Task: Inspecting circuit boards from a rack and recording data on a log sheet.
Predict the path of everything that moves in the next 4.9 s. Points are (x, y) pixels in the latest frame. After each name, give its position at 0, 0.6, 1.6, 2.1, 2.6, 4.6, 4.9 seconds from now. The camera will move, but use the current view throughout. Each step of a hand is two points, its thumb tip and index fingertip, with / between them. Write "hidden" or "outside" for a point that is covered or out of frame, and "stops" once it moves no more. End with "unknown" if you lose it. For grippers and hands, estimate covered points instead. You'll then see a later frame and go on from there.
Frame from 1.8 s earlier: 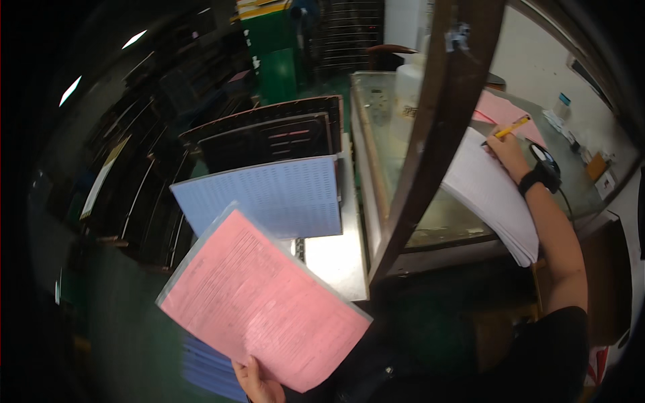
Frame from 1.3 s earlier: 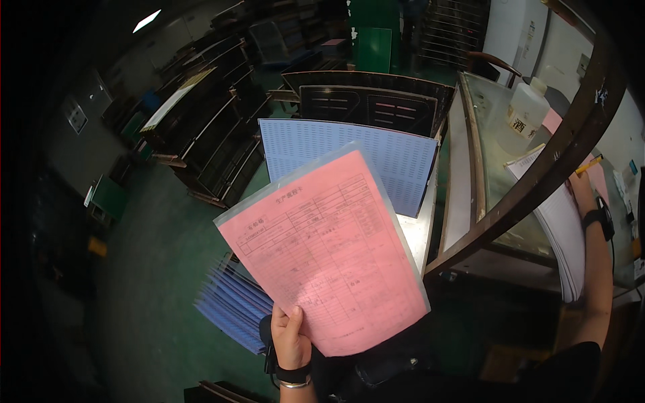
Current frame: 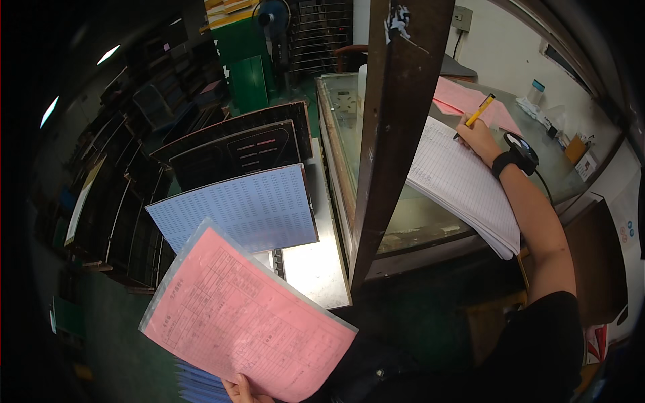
pink form in clear plastic sleeve: (247, 315) (254, 326) (295, 337) (292, 329) (307, 319) stops
yellow pen: (474, 116) (473, 116) (358, 331) (359, 319) (354, 333) (331, 329) (331, 329)
left hand: (242, 377)/(226, 362) (247, 380)/(234, 365) (303, 369)/(288, 355) (317, 368)/(282, 358) (319, 364)/(311, 349) (300, 375)/(304, 361) (300, 374)/(303, 361)

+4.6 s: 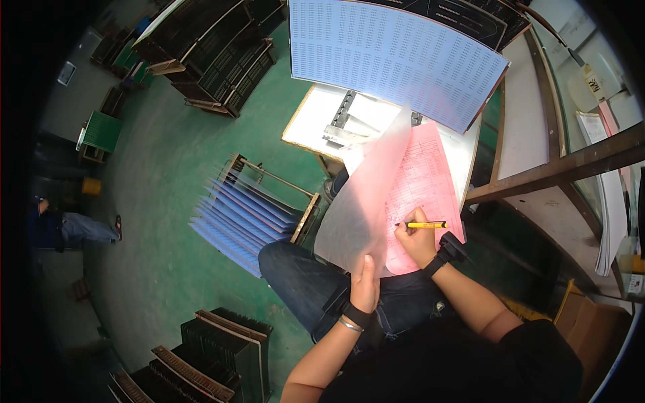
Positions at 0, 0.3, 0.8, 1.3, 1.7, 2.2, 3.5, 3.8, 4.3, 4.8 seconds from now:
pink form in clear plastic sleeve: (408, 199) (408, 200) (409, 200) (408, 200) (408, 200) (408, 200) (386, 204) (277, 203) (243, 211) (243, 211)
yellow pen: (421, 225) (421, 225) (431, 221) (430, 220) (430, 220) (428, 221) (465, 212) (442, 172) (434, 145) (423, 127)
right hand: (398, 227)/(406, 225) (399, 226)/(407, 225) (405, 221)/(413, 222) (406, 221)/(413, 222) (404, 220)/(413, 222) (405, 221)/(412, 222) (441, 204)/(443, 205) (428, 157)/(422, 150) (430, 140)/(426, 130) (431, 127)/(431, 115)

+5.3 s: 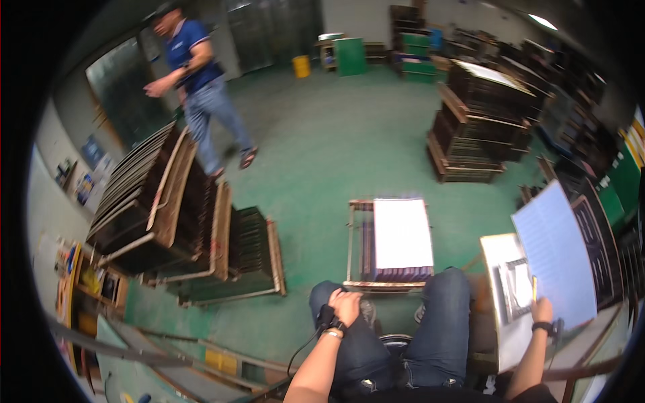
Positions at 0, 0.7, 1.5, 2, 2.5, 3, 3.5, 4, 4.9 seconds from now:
pink form in clear plastic sleeve: (402, 233) (402, 233) (408, 243) (389, 159) (375, 56) (358, 37) (377, 32) (393, 28) (418, 33)
metal rack of blue circuit boards: (390, 244) (390, 244) (386, 253) (388, 176) (393, 86) (375, 58) (389, 48) (403, 42) (427, 43)
left hand: (358, 298)/(362, 296) (413, 311)/(418, 309) (383, 317)/(388, 318) (318, 206)/(314, 208) (327, 74)/(329, 80) (333, 47)/(336, 53) (348, 40)/(350, 45) (363, 36)/(366, 41) (398, 38)/(402, 42)
right hand: (534, 303)/(539, 306) (503, 243)/(506, 233) (396, 210)/(398, 209) (460, 158)/(459, 163) (461, 93)/(456, 97) (431, 63)/(428, 67) (439, 57)/(437, 61) (444, 47)/(443, 51) (458, 50)/(459, 51)

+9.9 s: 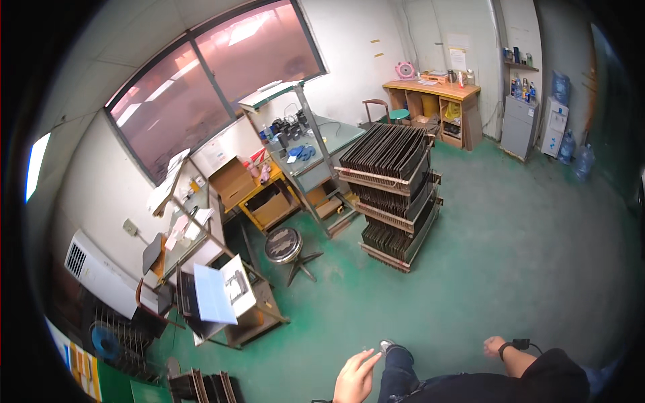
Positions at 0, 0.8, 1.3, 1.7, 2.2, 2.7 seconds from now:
black circuit board with copper edge: hidden hidden (421, 163) (425, 106) (421, 122) (422, 125)
left hand: (371, 368)/(380, 353) (363, 210)/(370, 204) (372, 180)/(380, 171) (373, 179)/(381, 168) (382, 131)/(394, 129) (382, 133)/(393, 134)
right hand: (485, 344)/(482, 344) (423, 163)/(427, 168) (422, 170)/(426, 173) (433, 105)/(438, 110) (438, 141)/(444, 144) (427, 140)/(434, 142)

